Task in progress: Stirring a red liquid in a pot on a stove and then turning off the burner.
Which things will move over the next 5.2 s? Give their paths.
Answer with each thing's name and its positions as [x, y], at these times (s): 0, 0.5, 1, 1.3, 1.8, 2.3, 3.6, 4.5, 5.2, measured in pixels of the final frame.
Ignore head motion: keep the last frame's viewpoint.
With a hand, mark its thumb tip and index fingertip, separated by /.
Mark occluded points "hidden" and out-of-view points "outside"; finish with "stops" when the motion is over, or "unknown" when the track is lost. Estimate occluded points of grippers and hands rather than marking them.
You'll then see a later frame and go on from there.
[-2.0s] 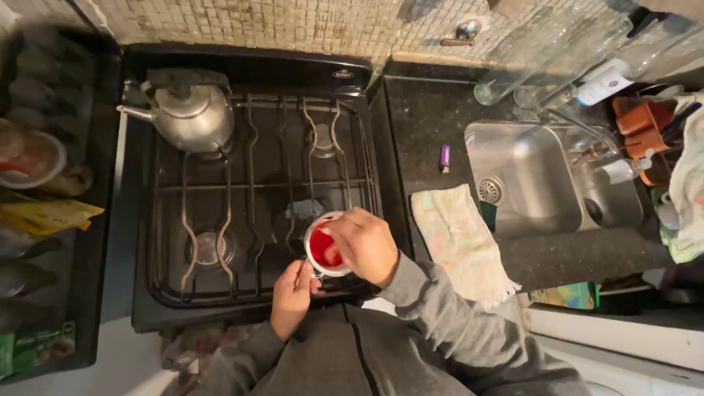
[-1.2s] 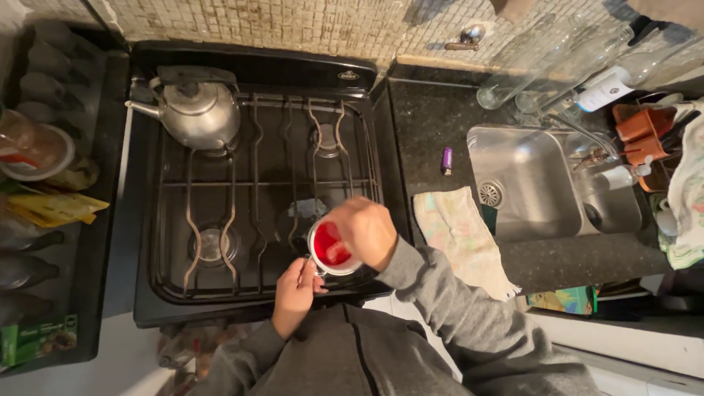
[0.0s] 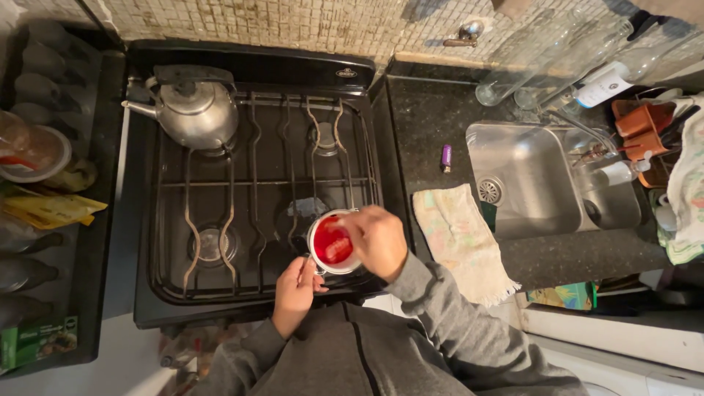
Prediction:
small stirring spoon: [338, 229] [325, 238] [344, 250] [340, 236] [333, 237] [340, 229] [344, 229] [342, 254] [335, 251]
right hand: [349, 225]/[342, 222] [335, 239]/[334, 240] [352, 253]/[356, 247] [352, 246]/[354, 238] [342, 242]/[336, 235] [352, 230]/[351, 226] [362, 232]/[359, 229] [355, 256]/[350, 252] [346, 256]/[341, 252]

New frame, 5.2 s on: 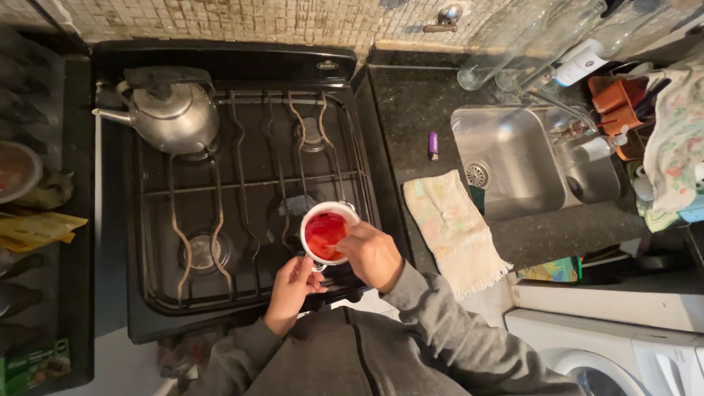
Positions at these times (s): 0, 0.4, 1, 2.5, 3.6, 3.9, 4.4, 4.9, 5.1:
small stirring spoon: [333, 245] [338, 232] [333, 230] [341, 238] [357, 242] [352, 245] [335, 222] [329, 227] [321, 230]
right hand: [345, 250]/[340, 246] [353, 236]/[346, 233] [345, 233]/[341, 229] [352, 242]/[347, 242] [372, 250]/[374, 244] [370, 255]/[368, 247] [343, 225]/[344, 222] [345, 233]/[340, 227] [330, 239]/[326, 229]

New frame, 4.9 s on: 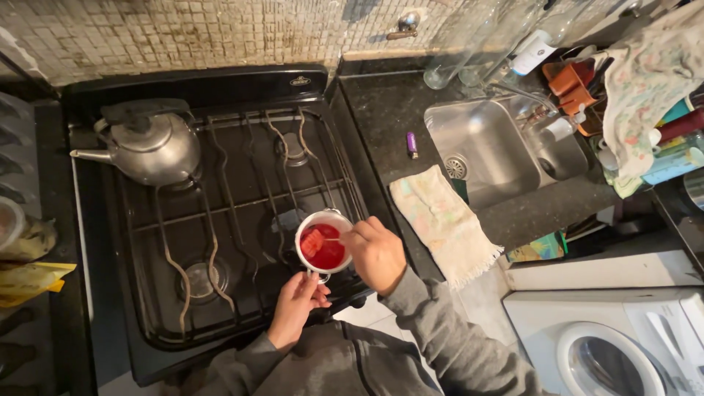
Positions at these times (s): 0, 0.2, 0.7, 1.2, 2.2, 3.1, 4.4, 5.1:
small stirring spoon: [332, 239] [324, 242] [335, 253] [325, 250] [336, 245] [332, 260] [331, 242] [328, 238]
right hand: [349, 242]/[343, 237] [334, 250]/[329, 241] [349, 259]/[342, 255] [333, 257]/[328, 249] [349, 249]/[343, 245] [346, 260]/[339, 255] [345, 243]/[339, 237] [337, 244]/[328, 240]

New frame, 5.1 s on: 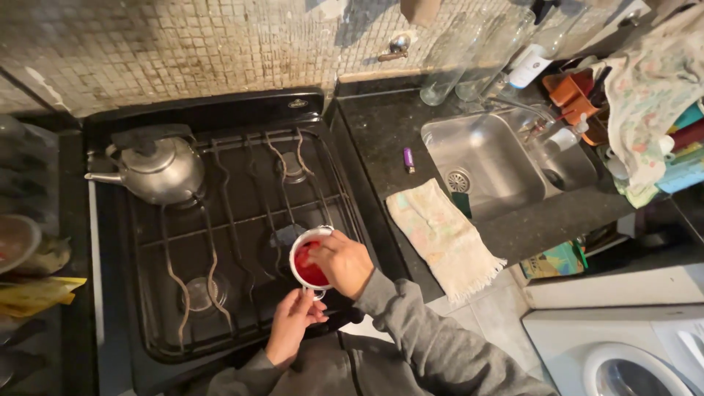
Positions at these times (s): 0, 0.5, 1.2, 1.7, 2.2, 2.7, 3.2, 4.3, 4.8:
small stirring spoon: [309, 254] [327, 271] [313, 268] [328, 269] [333, 262] [324, 259] [315, 269] [314, 275] [326, 277]
right hand: [318, 260]/[309, 256] [331, 276]/[323, 273] [324, 275]/[312, 268] [339, 274]/[329, 273] [340, 265]/[337, 266] [333, 266]/[319, 260] [324, 274]/[315, 269] [326, 282]/[314, 276] [339, 281]/[324, 278]

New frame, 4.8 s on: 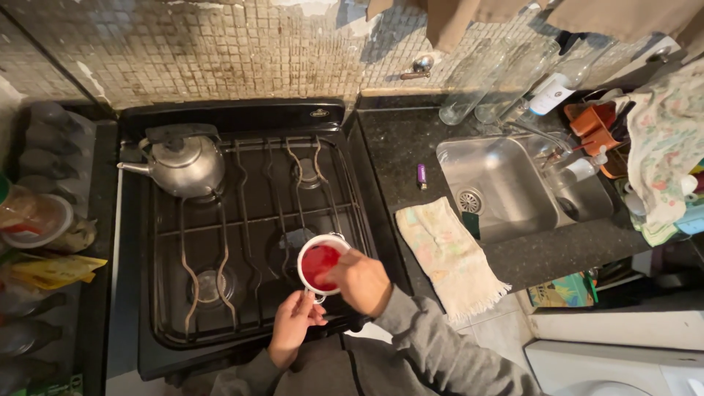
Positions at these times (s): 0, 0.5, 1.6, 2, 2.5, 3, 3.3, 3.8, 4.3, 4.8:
small stirring spoon: [328, 276] [334, 271] [331, 260] [315, 260] [313, 269] [329, 276] [319, 257] [316, 269] [315, 261] [319, 276]
right hand: [341, 281]/[325, 276] [344, 276]/[333, 278] [344, 264]/[339, 261] [323, 261]/[317, 257] [319, 274]/[312, 269] [341, 281]/[327, 278] [327, 260]/[320, 257] [323, 275]/[317, 273] [323, 265]/[316, 260] [328, 284]/[319, 280]

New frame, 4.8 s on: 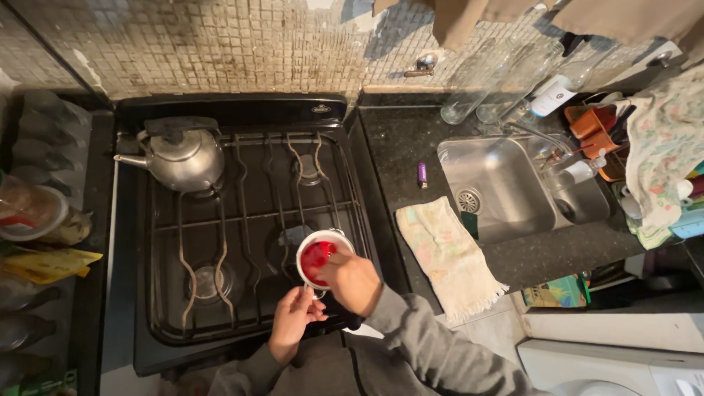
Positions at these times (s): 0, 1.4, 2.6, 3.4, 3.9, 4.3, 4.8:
small white pot: [324, 260] [325, 258] [325, 259] [325, 259] [332, 268] [334, 270] [337, 271]
small stirring spoon: [319, 272] [330, 254] [330, 257] [333, 252] [341, 270] [349, 264] [353, 269]
left hand: [309, 289]/[317, 296] [308, 288]/[318, 293] [309, 289]/[318, 295] [309, 290]/[318, 295] [314, 299]/[319, 301] stops
right hand: [328, 280]/[319, 276] [328, 252]/[338, 249] [337, 254]/[340, 254] [346, 251]/[344, 248] [357, 276]/[357, 270] [358, 275]/[355, 272] [364, 281]/[360, 273]

